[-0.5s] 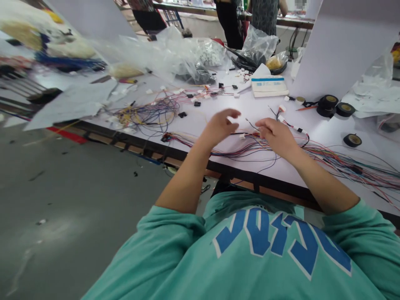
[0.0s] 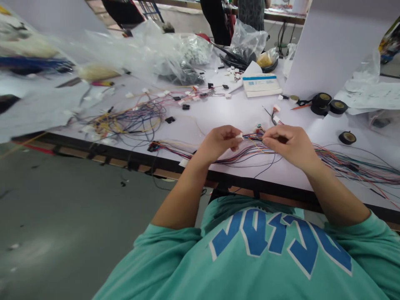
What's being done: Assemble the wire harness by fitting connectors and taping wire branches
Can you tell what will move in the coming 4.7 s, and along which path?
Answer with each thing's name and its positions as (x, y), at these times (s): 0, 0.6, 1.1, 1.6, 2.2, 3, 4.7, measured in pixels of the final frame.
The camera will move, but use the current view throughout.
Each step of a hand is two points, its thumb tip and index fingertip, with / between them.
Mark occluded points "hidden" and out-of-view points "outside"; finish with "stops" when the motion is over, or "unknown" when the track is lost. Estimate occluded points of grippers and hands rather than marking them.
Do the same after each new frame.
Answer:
multicolored wire harness with white connectors: (269, 145) (277, 150) (278, 149) (279, 150) (292, 151) (291, 152) hidden
left hand: (244, 140)/(241, 138) (261, 154)/(258, 150) (263, 154)/(261, 155) (267, 161)/(261, 159) (280, 161)/(270, 160) (260, 132)/(258, 127) (227, 175)/(227, 177)
right hand: (263, 140)/(263, 145) (271, 153)/(265, 158) (271, 155)/(267, 159) (269, 160)/(264, 163) (278, 158)/(271, 163) (295, 142)/(291, 133) unknown

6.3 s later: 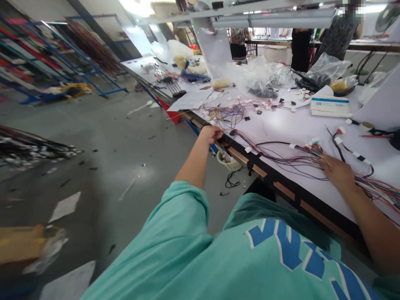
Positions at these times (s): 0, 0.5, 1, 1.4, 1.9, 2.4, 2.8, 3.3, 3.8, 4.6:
multicolored wire harness with white connectors: (319, 159) (323, 161) (318, 161) (321, 162) (329, 166) (345, 172) (351, 177) (346, 172) (344, 170) (354, 172)
black tape roll: outside outside outside outside outside outside outside outside (370, 155) (377, 152)
left hand: (223, 129)/(221, 127) (240, 134)/(234, 133) (242, 122)/(236, 121) (263, 125)/(262, 125) (335, 132)/(338, 140) (361, 161)/(361, 161) (355, 160)/(356, 162) (352, 152)/(351, 150) (353, 153)/(351, 149) (373, 156)/(360, 158)
right hand: (320, 160)/(316, 159) (322, 158)/(318, 156) (319, 160)/(315, 158) (322, 157)/(317, 159) (327, 157)/(327, 164) (383, 142)/(371, 145) (376, 140)/(369, 139) outside (369, 162)/(367, 169) (370, 162)/(365, 160)

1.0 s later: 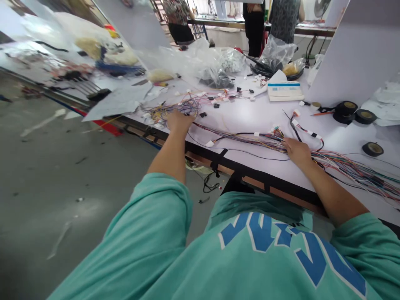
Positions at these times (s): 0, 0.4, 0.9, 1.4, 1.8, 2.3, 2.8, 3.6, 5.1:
multicolored wire harness with white connectors: (283, 145) (284, 146) (289, 148) (301, 151) (307, 154) (303, 151) (301, 149) (308, 149) (312, 154)
black tape roll: (373, 149) (373, 149) (373, 149) (373, 149) (373, 149) (370, 147) (317, 130) (323, 126) (319, 132)
left hand: (196, 119)/(188, 119) (217, 118)/(216, 119) (288, 115)/(291, 122) (312, 138)/(312, 138) (308, 137)/(309, 140) (305, 131)/(304, 130) (305, 132)/(304, 128) (319, 132)/(311, 136) (316, 142)/(312, 142)
right hand: (283, 144)/(280, 142) (284, 141)/(281, 143) (286, 140)/(288, 146) (323, 118)/(317, 122) (320, 117)/(316, 116) (361, 146)/(360, 148) (317, 138)/(317, 144) (318, 138)/(315, 136) (320, 134)/(321, 137)

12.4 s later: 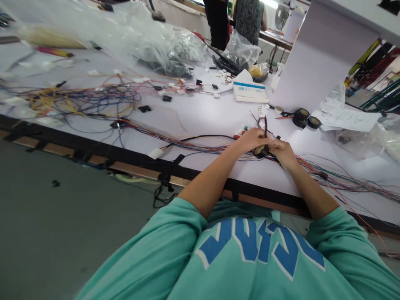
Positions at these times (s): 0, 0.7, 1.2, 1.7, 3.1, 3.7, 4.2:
black tape roll: (261, 151) (275, 147) (269, 146) (265, 152) hidden (260, 153) (260, 151)
left hand: (270, 140)/(267, 143) (267, 139)/(266, 144) (272, 137)/(272, 138) (269, 141)/(267, 141) (274, 144)/(274, 147) (267, 147)/(266, 149) (265, 146)/(266, 150)
right hand: (265, 147)/(265, 146) (276, 148)/(274, 143) (272, 143)/(266, 140) (267, 146)/(267, 146) (271, 145)/(271, 146) (270, 156)/(270, 154) (270, 154)/(270, 152)

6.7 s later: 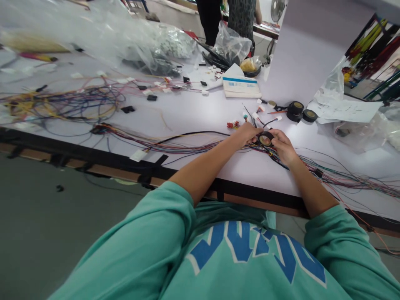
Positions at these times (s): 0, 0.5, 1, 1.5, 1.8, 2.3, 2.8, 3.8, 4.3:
black tape roll: (266, 139) (269, 139) (274, 139) (265, 142) (266, 142) (267, 142) (267, 143) hidden hidden
left hand: (262, 131)/(259, 139) (256, 142)/(258, 141) (260, 139)/(262, 140) (258, 140)/(259, 137) (259, 139)/(258, 138) (257, 146)/(258, 148) (257, 147)/(257, 150) (262, 131)/(256, 136) (259, 139)/(258, 141)
right hand: (271, 138)/(268, 134) (278, 121)/(267, 137) (263, 135)/(267, 136) (259, 138)/(263, 141) (260, 137)/(262, 140) (259, 135)/(265, 139) (260, 135)/(264, 139) (257, 135)/(260, 139) (265, 140)/(265, 138)

